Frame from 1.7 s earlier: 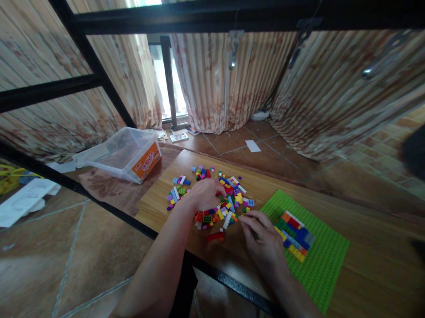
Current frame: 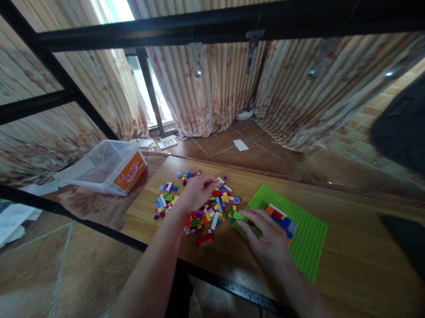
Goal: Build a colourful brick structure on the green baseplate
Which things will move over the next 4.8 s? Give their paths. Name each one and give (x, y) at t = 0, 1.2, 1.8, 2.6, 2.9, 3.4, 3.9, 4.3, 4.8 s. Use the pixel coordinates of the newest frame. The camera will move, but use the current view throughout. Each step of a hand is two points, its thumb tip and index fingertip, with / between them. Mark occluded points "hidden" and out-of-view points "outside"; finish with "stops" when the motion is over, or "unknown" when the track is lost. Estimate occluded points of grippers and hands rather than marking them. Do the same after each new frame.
green baseplate: (286, 231) (286, 231) (286, 231) (286, 231) (286, 231) (286, 231) (286, 231) (285, 234) (300, 253)
dark blue brick: hidden (209, 184) (249, 224) (280, 233) (276, 233) (278, 233) (276, 235) (264, 223) (264, 223)
lime green brick: (237, 216) (221, 229) hidden hidden hidden (221, 228) stops
left hand: (215, 185)/(218, 187) (213, 191)/(217, 183) (247, 234)/(264, 214) (257, 219)/(264, 212) (258, 222)/(266, 216) (274, 227)/(264, 210) (271, 226)/(263, 208) (267, 222)/(264, 209) (278, 246)/(287, 218)
right hand: (241, 222)/(237, 215) (226, 231)/(219, 227) (253, 229)/(246, 218) (285, 239)/(284, 236) (277, 237)/(280, 238) (275, 236)/(282, 239) (275, 237)/(283, 243) (310, 216)/(307, 225) (307, 221)/(307, 216)

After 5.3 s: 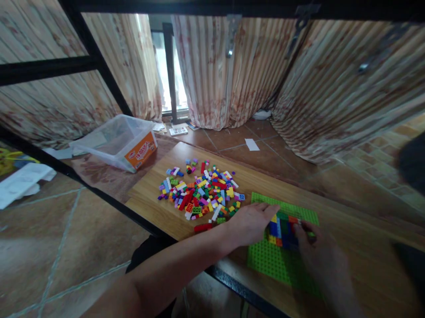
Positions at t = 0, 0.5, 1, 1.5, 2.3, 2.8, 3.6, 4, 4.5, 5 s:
green baseplate: (284, 241) (276, 233) stops
orange brick: hidden hidden hidden hidden hidden (295, 204) (283, 216) (276, 214) stops
left hand: (261, 225)/(278, 207) (235, 181)/(243, 168) (196, 148)/(196, 143) (194, 148)/(194, 143) unknown
right hand: (294, 225)/(296, 225) (284, 213)/(288, 209) (192, 217)/(193, 205) (189, 210)/(190, 202) (230, 193)/(228, 189) (303, 203)/(299, 197) (283, 220)/(280, 212) (277, 219)/(271, 209) (290, 217)/(285, 216) (283, 216)/(278, 217)

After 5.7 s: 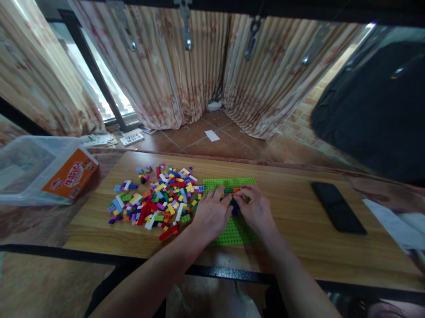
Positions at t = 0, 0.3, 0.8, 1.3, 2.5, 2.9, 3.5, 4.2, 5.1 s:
long white brick: (179, 211) (179, 211) (179, 211) (179, 211) (197, 199) (194, 194) (189, 189) (208, 196) (239, 198)
left hand: (230, 207)/(231, 196) (231, 212)/(230, 194) (220, 196)/(220, 182) (177, 170)/(179, 163) (203, 194)/(203, 197) (197, 192)/(198, 193) (194, 189)/(196, 185) (208, 197)/(212, 187) (209, 194)/(211, 190)
right hand: (237, 195)/(233, 199) (245, 188)/(241, 189) (241, 190)/(238, 190) (188, 212)/(183, 206) (204, 194)/(205, 191) (197, 200)/(195, 197) (198, 201)/(196, 203) (207, 207)/(209, 190) (239, 206)/(238, 190)

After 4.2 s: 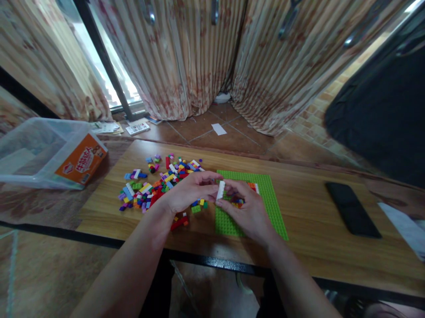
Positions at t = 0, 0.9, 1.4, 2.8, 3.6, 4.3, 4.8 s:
lime green brick: (196, 208) (196, 208) (196, 208) (196, 208) (197, 209) (258, 187) (244, 192)
long white brick: (220, 189) (250, 193) (250, 195) hidden (250, 196) (250, 196) hidden
left hand: (222, 190)/(224, 181) (222, 187)/(224, 183) (221, 187)/(223, 183) (197, 165)/(200, 164) (194, 161)/(194, 161) (204, 166)/(202, 164) (207, 169)/(205, 168)
right hand: (220, 200)/(222, 183) (250, 202)/(249, 185) (250, 202)/(247, 188) (239, 197)/(236, 195) (198, 212)/(194, 210) (258, 189)/(254, 185) (247, 196)/(240, 191)

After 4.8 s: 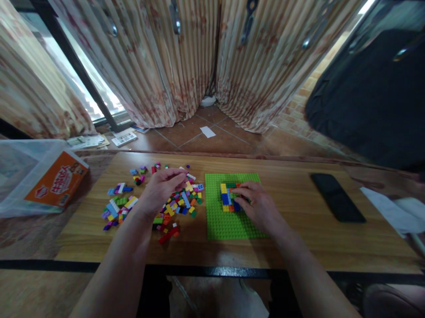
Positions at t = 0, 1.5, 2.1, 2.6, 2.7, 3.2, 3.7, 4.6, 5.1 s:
small light blue brick: (200, 186) (200, 186) (200, 186) (200, 186) (200, 186) (199, 186) (219, 191) (256, 186) (245, 194)
left hand: (191, 176)/(191, 175) (190, 177)/(190, 178) (189, 179)/(190, 179) (180, 175)/(183, 175) (178, 176)/(182, 175) (201, 189)/(203, 189) (217, 188)/(220, 184) (211, 206)/(224, 192) (211, 205)/(222, 194)
right hand: (237, 198)/(229, 194) (233, 189)/(242, 177) (233, 189)/(240, 177) (240, 189)/(242, 180) (239, 190)/(241, 180) (241, 187)/(241, 179) (224, 199)/(222, 187) (255, 189)/(252, 185) (246, 197)/(243, 193)

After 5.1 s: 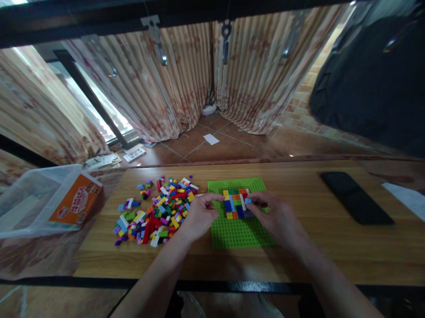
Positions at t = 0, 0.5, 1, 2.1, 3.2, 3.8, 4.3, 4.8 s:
left hand: (214, 215)/(225, 203) (211, 216)/(225, 205) (211, 216)/(224, 206) (213, 217)/(227, 207) (190, 190)/(195, 187) (213, 205)/(223, 204) (228, 216)/(232, 213) (251, 234)/(239, 202)
right hand: (249, 204)/(246, 201) (254, 204)/(248, 201) (250, 206)/(244, 202) (244, 200)/(249, 193) (250, 192)/(249, 197) (248, 195)/(250, 194) (245, 198)/(247, 192) (252, 194)/(248, 192)

